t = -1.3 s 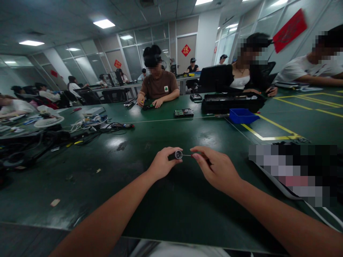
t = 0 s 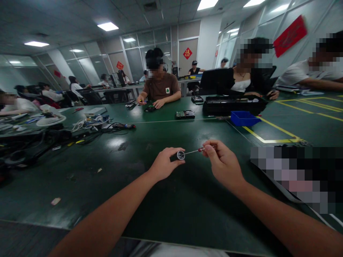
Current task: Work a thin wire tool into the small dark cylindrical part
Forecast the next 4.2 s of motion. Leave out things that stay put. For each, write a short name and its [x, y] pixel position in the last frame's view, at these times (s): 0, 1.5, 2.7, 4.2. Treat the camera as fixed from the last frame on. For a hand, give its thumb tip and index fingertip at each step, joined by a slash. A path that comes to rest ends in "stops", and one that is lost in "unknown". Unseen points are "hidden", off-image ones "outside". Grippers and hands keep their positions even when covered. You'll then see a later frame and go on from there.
right hand: [205, 145]/[201, 146] [198, 157]/[193, 150] [202, 146]/[199, 148] [198, 155]/[192, 149]

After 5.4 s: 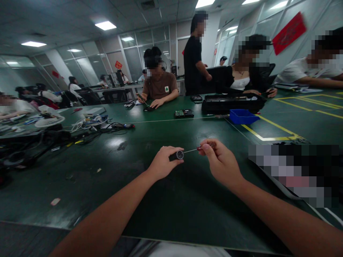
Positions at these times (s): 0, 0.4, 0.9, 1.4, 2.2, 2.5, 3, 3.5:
left hand: [183, 161]/[184, 151] [183, 161]/[185, 150] [182, 163]/[185, 152] [181, 163]/[184, 152] [181, 163]/[183, 151] [181, 163]/[183, 152] [180, 162]/[181, 152] [177, 155]/[176, 150]
right hand: [203, 144]/[200, 145] [199, 150]/[196, 149] [197, 154]/[193, 153] [196, 153]/[193, 152] [195, 154]/[193, 153] [195, 154]/[192, 153] [196, 153]/[193, 152] [198, 150]/[196, 149]

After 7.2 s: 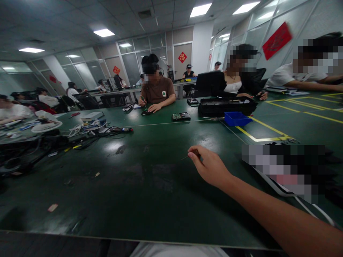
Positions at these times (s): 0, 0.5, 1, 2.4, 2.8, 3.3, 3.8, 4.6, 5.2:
thin red-handled screwdriver: [188, 155] [188, 155] [187, 155] [187, 154] [189, 154] [187, 155] [189, 156] [194, 151] [190, 155]
right hand: [190, 154]/[188, 154] [190, 154]/[188, 154] [190, 154]/[187, 154] [194, 153]/[191, 150] [193, 152]/[193, 152] [192, 157]/[188, 154] [191, 156]/[187, 149] [202, 140]/[199, 145] [191, 150]/[195, 155]

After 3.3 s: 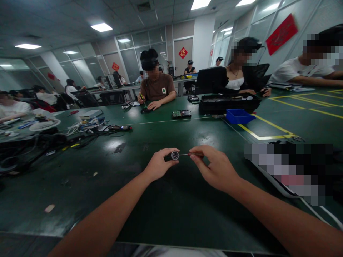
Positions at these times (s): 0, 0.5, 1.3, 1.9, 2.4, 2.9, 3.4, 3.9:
thin red-handled screwdriver: [188, 154] [189, 156] [194, 150] [190, 154] [190, 155] [190, 155] [194, 149] [195, 146]
right hand: [193, 156]/[189, 154] [192, 155]/[187, 148] [203, 139]/[200, 144] [192, 149]/[196, 155] [196, 150]/[191, 155] [195, 151]/[190, 153] [202, 140]/[199, 145] [203, 139]/[200, 140]

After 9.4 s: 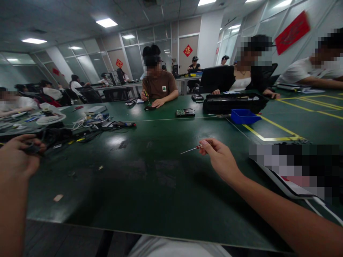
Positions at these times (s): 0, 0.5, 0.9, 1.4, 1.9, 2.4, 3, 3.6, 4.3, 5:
thin red-handled screwdriver: [196, 148] [199, 145] [199, 156] [196, 147] [194, 151] [194, 152] [198, 148] [197, 147] [195, 153] [195, 147]
dark cylindrical part with metal rim: [33, 149] [160, 141] [178, 153] [177, 153] [178, 152] [177, 152] [180, 156] [179, 154] [178, 154] [177, 151]
left hand: [42, 144]/[42, 136] [160, 141]/[165, 135] [182, 158]/[183, 150] [182, 158]/[184, 148] [182, 159]/[184, 148] [181, 158]/[183, 147] [184, 160]/[187, 150] [183, 159]/[185, 149] [183, 159]/[185, 150] [182, 157]/[184, 147]
right hand: [202, 141]/[198, 144] [204, 140]/[200, 141] [199, 145]/[198, 151] [201, 143]/[199, 143] [198, 154]/[196, 151] [199, 152]/[193, 144] [204, 141]/[202, 143] [203, 143]/[201, 143] [199, 148]/[195, 152] [201, 144]/[200, 144]

